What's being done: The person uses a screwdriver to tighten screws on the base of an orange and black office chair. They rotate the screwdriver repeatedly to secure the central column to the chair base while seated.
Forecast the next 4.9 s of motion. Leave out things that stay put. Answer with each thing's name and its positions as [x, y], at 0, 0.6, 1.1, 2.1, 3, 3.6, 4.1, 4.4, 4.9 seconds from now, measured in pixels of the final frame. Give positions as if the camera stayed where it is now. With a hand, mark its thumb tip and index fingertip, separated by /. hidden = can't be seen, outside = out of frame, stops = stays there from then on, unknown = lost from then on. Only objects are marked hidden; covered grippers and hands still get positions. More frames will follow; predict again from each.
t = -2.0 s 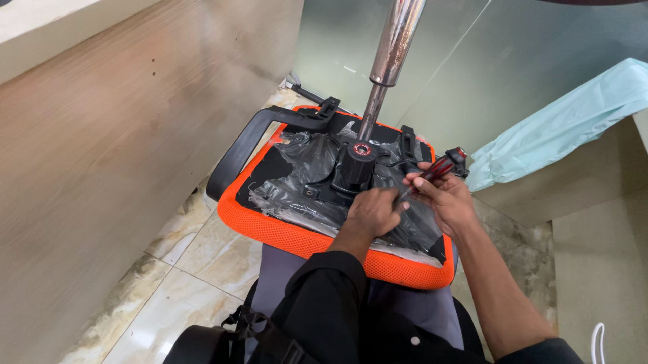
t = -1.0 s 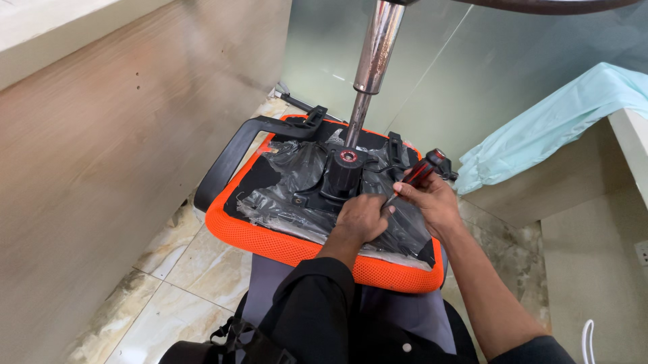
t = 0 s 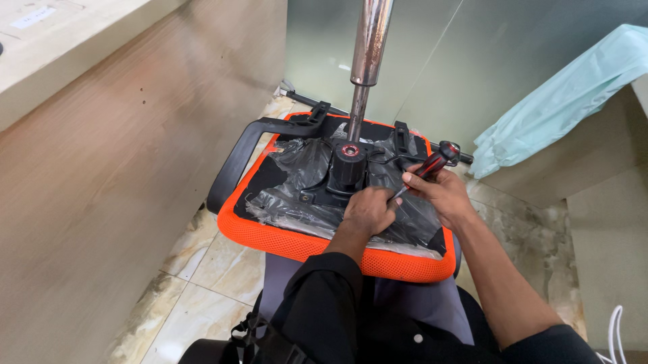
right hand: [408, 176]/[409, 171] [413, 179]/[408, 167] [417, 183]/[415, 166] [413, 181]/[415, 167] [411, 178]/[418, 174] [413, 180]/[412, 172] [419, 183]/[422, 169] [407, 173]/[412, 176] [405, 175]/[409, 177]

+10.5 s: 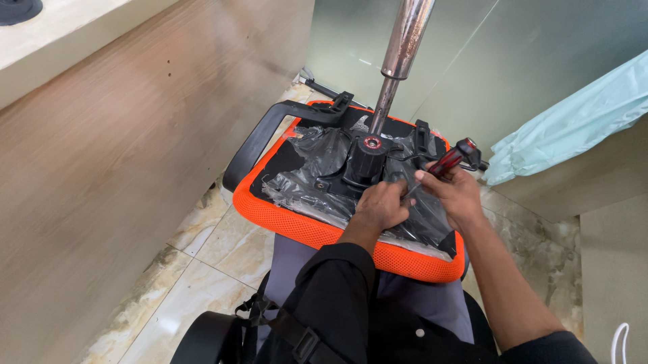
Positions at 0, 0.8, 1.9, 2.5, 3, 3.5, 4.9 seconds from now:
right hand: [420, 173]/[426, 166] [429, 175]/[428, 161] [421, 174]/[428, 169] [424, 166]/[431, 173] [422, 166]/[429, 176] [421, 173]/[430, 177] [433, 177]/[429, 164]

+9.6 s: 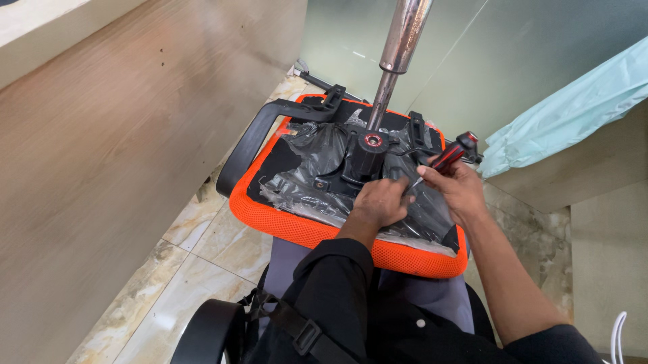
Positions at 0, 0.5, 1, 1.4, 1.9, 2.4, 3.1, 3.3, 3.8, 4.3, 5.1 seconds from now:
right hand: [423, 170]/[429, 163] [427, 171]/[433, 164] [426, 172]/[430, 163] [432, 172]/[433, 159] [429, 167]/[432, 161] [429, 176]/[434, 164] [425, 165]/[431, 170] [435, 173]/[434, 156] stops

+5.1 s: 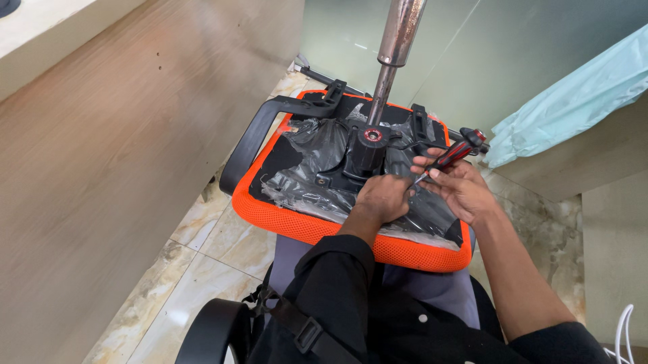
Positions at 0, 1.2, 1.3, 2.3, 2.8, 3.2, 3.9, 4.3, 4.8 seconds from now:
right hand: [435, 173]/[431, 156] [429, 169]/[435, 160] [425, 167]/[434, 164] [427, 163]/[433, 160] [424, 160]/[431, 160] [425, 163]/[434, 164] [428, 164]/[429, 160] [420, 160]/[428, 165] [420, 161]/[429, 164]

